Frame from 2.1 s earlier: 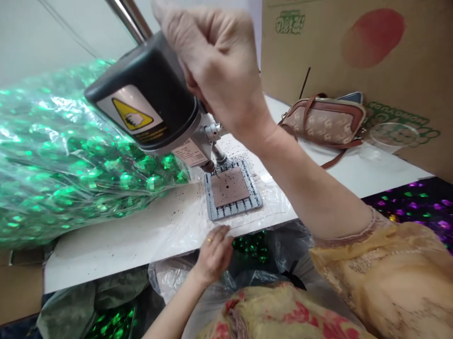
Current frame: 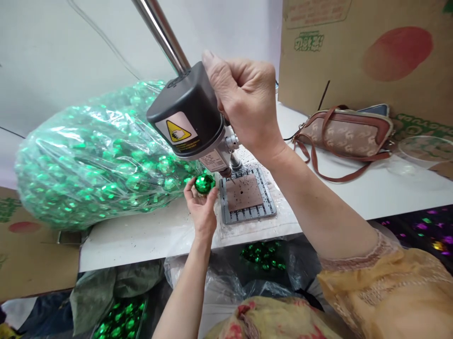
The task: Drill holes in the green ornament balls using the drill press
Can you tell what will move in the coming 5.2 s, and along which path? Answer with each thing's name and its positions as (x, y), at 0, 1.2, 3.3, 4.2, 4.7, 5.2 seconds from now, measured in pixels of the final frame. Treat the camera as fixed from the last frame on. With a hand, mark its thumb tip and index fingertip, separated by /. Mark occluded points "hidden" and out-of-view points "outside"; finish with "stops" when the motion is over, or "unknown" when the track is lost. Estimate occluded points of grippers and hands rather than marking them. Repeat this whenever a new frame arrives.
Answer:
drill press feed lever: (228, 127) (232, 131) hidden (224, 148) hidden hidden
green faceted ornament ball: (205, 184) (239, 189) (240, 188) hidden hidden hidden
left hand: (214, 186)/(198, 177) (244, 191)/(235, 181) (245, 193)/(236, 181) (218, 189)/(227, 181) (224, 171)/(220, 174) (213, 178)/(214, 177)
right hand: (185, 38)/(228, 106) (195, 61)/(228, 106) unknown

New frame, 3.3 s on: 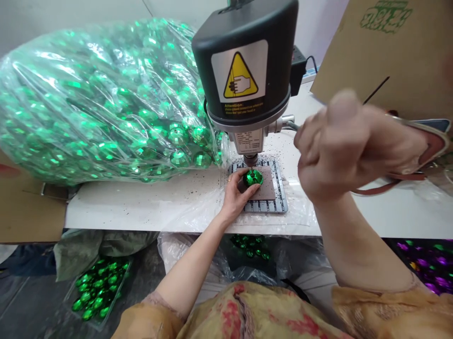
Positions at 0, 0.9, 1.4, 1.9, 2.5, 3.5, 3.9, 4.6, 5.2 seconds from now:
drill press feed lever: hidden (302, 119) hidden hidden hidden (355, 100) (347, 99) (312, 121) (302, 131)
green faceted ornament ball: hidden hidden hidden hidden (238, 176) (244, 176) (254, 179) stops
left hand: (259, 184)/(249, 169) (228, 174)/(239, 167) (237, 156)/(230, 159) (223, 161)/(223, 160) (236, 169)/(235, 165) (247, 178)/(242, 166) (259, 185)/(250, 169) stops

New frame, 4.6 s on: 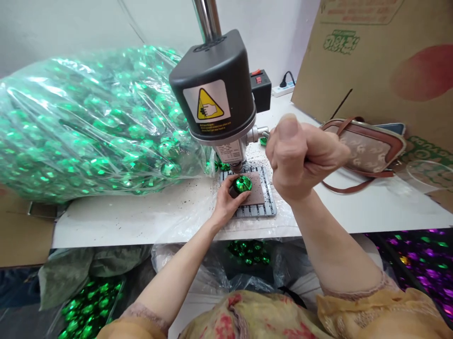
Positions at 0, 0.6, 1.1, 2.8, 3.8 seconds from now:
green faceted ornament ball: (223, 165) (223, 165) (223, 165) hidden (242, 185)
right hand: (283, 122)/(284, 167) (279, 147)/(286, 177) (273, 165)/(288, 186) (275, 52)/(275, 125) unknown

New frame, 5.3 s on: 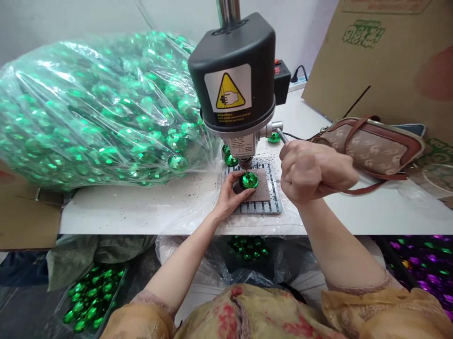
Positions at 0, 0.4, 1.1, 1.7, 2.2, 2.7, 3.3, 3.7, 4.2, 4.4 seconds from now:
drill press feed lever: (285, 140) (288, 129) (289, 128) (292, 123) (295, 125) (294, 123) (291, 129) (288, 135) (286, 139) (285, 139)
green faceted ornament ball: (231, 159) (231, 159) (231, 159) (234, 164) (246, 178) (252, 180) stops
left hand: (254, 189)/(246, 174) (254, 194)/(242, 181) (236, 179)/(239, 173) (237, 164)/(231, 155) (243, 180)/(239, 168) (254, 186)/(245, 171) (259, 188)/(248, 172) stops

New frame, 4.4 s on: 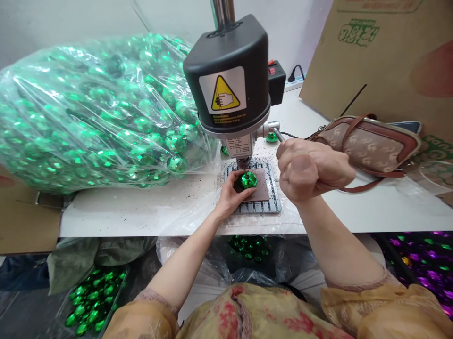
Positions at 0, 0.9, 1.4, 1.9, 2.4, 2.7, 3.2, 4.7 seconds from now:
drill press feed lever: (281, 139) (278, 131) (277, 127) (282, 122) (282, 125) (283, 128) (285, 131) (281, 140)
green faceted ornament ball: (225, 150) (225, 150) (227, 157) (229, 165) (232, 173) (238, 180) (248, 186) (246, 182)
left hand: (257, 187)/(246, 173) (264, 271)/(263, 246) unknown

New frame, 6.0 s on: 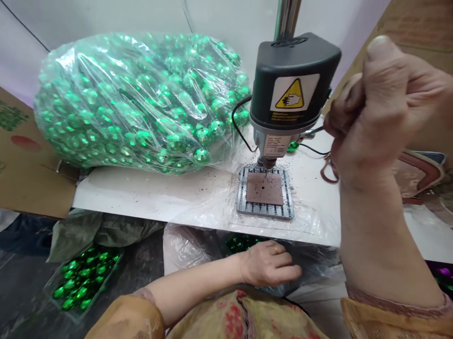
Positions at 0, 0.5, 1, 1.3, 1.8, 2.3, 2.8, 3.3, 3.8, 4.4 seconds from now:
drill press feed lever: (323, 128) (341, 114) (342, 117) (342, 118) (342, 121) (332, 122) (332, 134) (319, 138) (316, 140) (315, 144)
green faceted ornament ball: (292, 147) (292, 147) (306, 181) (319, 213) (252, 177) (259, 179) (264, 183) stops
right hand: (376, 42)/(356, 107) (387, 1)/(347, 93) outside/(355, 85) outside/(360, 83) outside/(352, 91) outside/(347, 90) (371, 55)/(347, 123) (367, 120)/(339, 167) (353, 133)/(336, 171) (335, 165)/(329, 183)

